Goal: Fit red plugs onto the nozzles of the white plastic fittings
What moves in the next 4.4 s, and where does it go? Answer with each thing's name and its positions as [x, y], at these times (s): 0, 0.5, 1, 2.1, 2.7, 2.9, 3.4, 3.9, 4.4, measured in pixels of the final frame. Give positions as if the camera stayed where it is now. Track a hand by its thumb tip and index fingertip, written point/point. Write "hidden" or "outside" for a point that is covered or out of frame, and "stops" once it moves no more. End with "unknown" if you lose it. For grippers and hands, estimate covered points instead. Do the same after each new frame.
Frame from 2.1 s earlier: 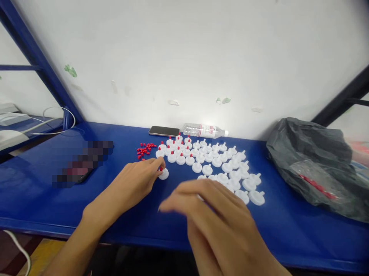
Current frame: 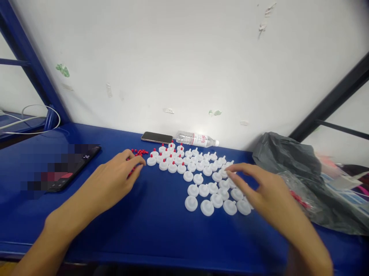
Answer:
white plastic fitting: [164, 166] [161, 165] [149, 169] [203, 136] [161, 181] [159, 192] stops
white plastic fitting: [172, 168] [172, 168] [172, 168] [172, 168] [172, 169] [171, 169] [171, 170] [155, 171] [158, 175]
small red plug: [164, 160] [156, 163] [147, 166] hidden hidden hidden hidden hidden hidden
small red plug: [174, 163] [174, 163] [174, 163] [174, 163] hidden hidden hidden [154, 165] hidden
left hand: [141, 166]/[144, 167] [143, 164]/[148, 164] [152, 173]/[155, 168] [117, 145]/[102, 182] [116, 166]/[120, 169] [117, 169]/[122, 171] [130, 157]/[132, 161] [155, 176]/[160, 167] [155, 168]/[155, 169]
right hand: [231, 175]/[227, 174] [164, 166]/[163, 164] [151, 169]/[147, 158] [193, 138]/[194, 131] [153, 187]/[154, 183] [153, 179]/[159, 177] [171, 163]/[170, 160] [152, 168]/[153, 166] [155, 170]/[153, 165]

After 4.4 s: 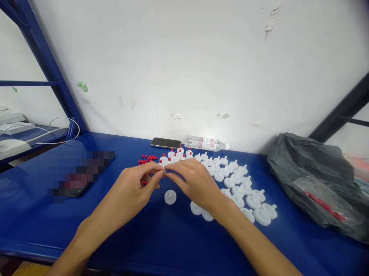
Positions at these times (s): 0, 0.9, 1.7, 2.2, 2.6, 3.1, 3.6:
white plastic fitting: [169, 180] [176, 187] [172, 171] [186, 160] [182, 167] [176, 187] [176, 187]
left hand: [165, 173]/[165, 175] [180, 191]/[177, 190] [169, 175]/[167, 176] [143, 159]/[136, 182] [130, 164]/[132, 172] [128, 178]/[133, 175] [147, 164]/[149, 161]
right hand: [165, 175]/[163, 171] [169, 176]/[173, 182] [169, 179]/[164, 166] [184, 164]/[179, 158] [181, 169]/[179, 165] [184, 165]/[183, 168] [181, 167]/[181, 167]

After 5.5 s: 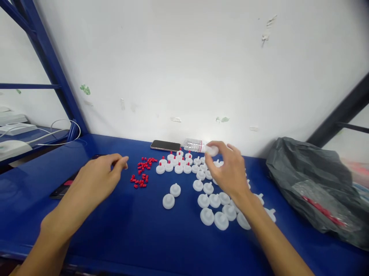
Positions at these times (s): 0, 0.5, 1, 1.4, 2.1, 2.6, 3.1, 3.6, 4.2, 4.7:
white plastic fitting: [212, 150] [185, 177] [184, 185] stops
white plastic fitting: [187, 169] [187, 169] [187, 168] [188, 168] [158, 173] [162, 177] [164, 180] [155, 180] [168, 181] [226, 144]
small red plug: [188, 163] [188, 163] [188, 162] [188, 162] [149, 168] [154, 178] hidden hidden hidden hidden
left hand: [123, 158]/[122, 169] [126, 178]/[132, 179] unknown
right hand: [209, 153]/[207, 148] [182, 176]/[181, 176] [187, 170]/[182, 169] [190, 164]/[186, 162] [163, 191]/[156, 168] [168, 183]/[157, 172] [164, 186]/[159, 172] [164, 192]/[153, 180] [161, 192]/[159, 169] [217, 152]/[219, 140]

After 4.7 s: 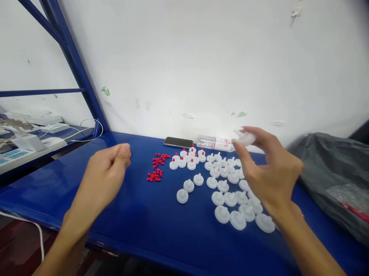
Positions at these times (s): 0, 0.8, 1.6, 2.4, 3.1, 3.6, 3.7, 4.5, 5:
white plastic fitting: [245, 138] [207, 165] [203, 173] hidden hidden hidden [203, 173] stops
white plastic fitting: [191, 165] [191, 165] [191, 165] [190, 165] [186, 173] [198, 160] [227, 146] [192, 172] [192, 172]
small red plug: [192, 160] [192, 160] [192, 160] [185, 164] [178, 168] hidden hidden hidden hidden
left hand: [133, 146]/[125, 166] [144, 172]/[149, 174] [148, 167]/[148, 175] [149, 167]/[149, 174] [177, 172]/[178, 173] [161, 158]/[152, 180] [143, 150]/[132, 172] [146, 175]/[151, 174] [149, 165]/[153, 169]
right hand: [234, 147]/[237, 134] [204, 164]/[204, 163] [206, 167]/[203, 168] [190, 168]/[186, 166] [187, 177]/[180, 175] [204, 164]/[193, 160] [220, 150]/[219, 141] [196, 154]/[193, 154] [206, 155]/[201, 155]

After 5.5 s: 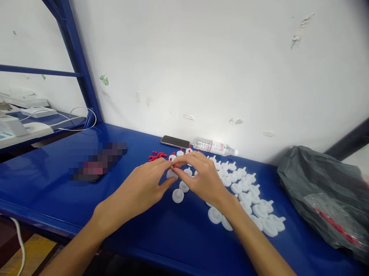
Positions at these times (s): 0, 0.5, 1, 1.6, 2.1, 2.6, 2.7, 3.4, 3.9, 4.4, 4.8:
white plastic fitting: [172, 174] [175, 165] [175, 166] [214, 144] [207, 157] [204, 167] [201, 165] stops
white plastic fitting: [191, 162] [191, 162] [191, 162] [191, 162] [191, 162] [191, 162] [191, 162] [191, 162] [197, 163] [175, 166] [175, 169]
left hand: [175, 177]/[180, 166] [180, 165]/[174, 163] [167, 161]/[159, 177] [143, 146]/[122, 171] [142, 162]/[141, 172] [139, 168]/[142, 174] [140, 169]/[143, 174] [141, 168]/[143, 174] [156, 159]/[158, 161] [170, 166]/[168, 171] [167, 166]/[165, 174]
right hand: [176, 167]/[172, 163] [170, 171]/[169, 160] [175, 167]/[169, 164] [209, 146]/[204, 140] [203, 151]/[202, 153] [203, 158]/[198, 157] [203, 158]/[198, 159] [195, 162]/[188, 160] [189, 162]/[188, 163] [175, 172]/[169, 158] [170, 177]/[167, 163]

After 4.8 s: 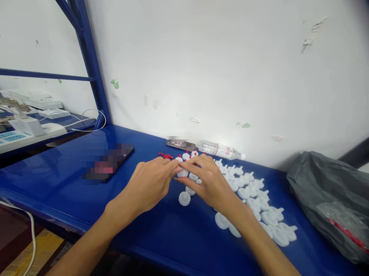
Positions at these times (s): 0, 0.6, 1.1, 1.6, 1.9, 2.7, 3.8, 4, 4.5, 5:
white plastic fitting: [183, 172] [219, 153] [200, 165] hidden hidden hidden hidden hidden hidden [199, 169]
white plastic fitting: [185, 166] [185, 166] [185, 166] [185, 166] [184, 166] hidden hidden [182, 168] [184, 168] [229, 150]
small red plug: hidden [185, 160] [185, 160] [185, 160] hidden hidden hidden [177, 165] [178, 162] hidden
left hand: [174, 168]/[173, 177] [154, 159]/[153, 168] [145, 171]/[147, 176] [149, 171]/[153, 166] [154, 167]/[156, 159] [181, 170]/[181, 174] [177, 169]/[174, 179] [176, 165]/[174, 176] [178, 168]/[171, 182] [156, 158]/[153, 167]
right hand: [178, 179]/[175, 165] [217, 153]/[217, 151] [199, 162]/[199, 161] [191, 164]/[187, 165] [186, 168]/[180, 163] [189, 169]/[176, 165] [189, 170]/[174, 166] [179, 173]/[175, 160] [184, 169]/[179, 160] [225, 148]/[225, 147]

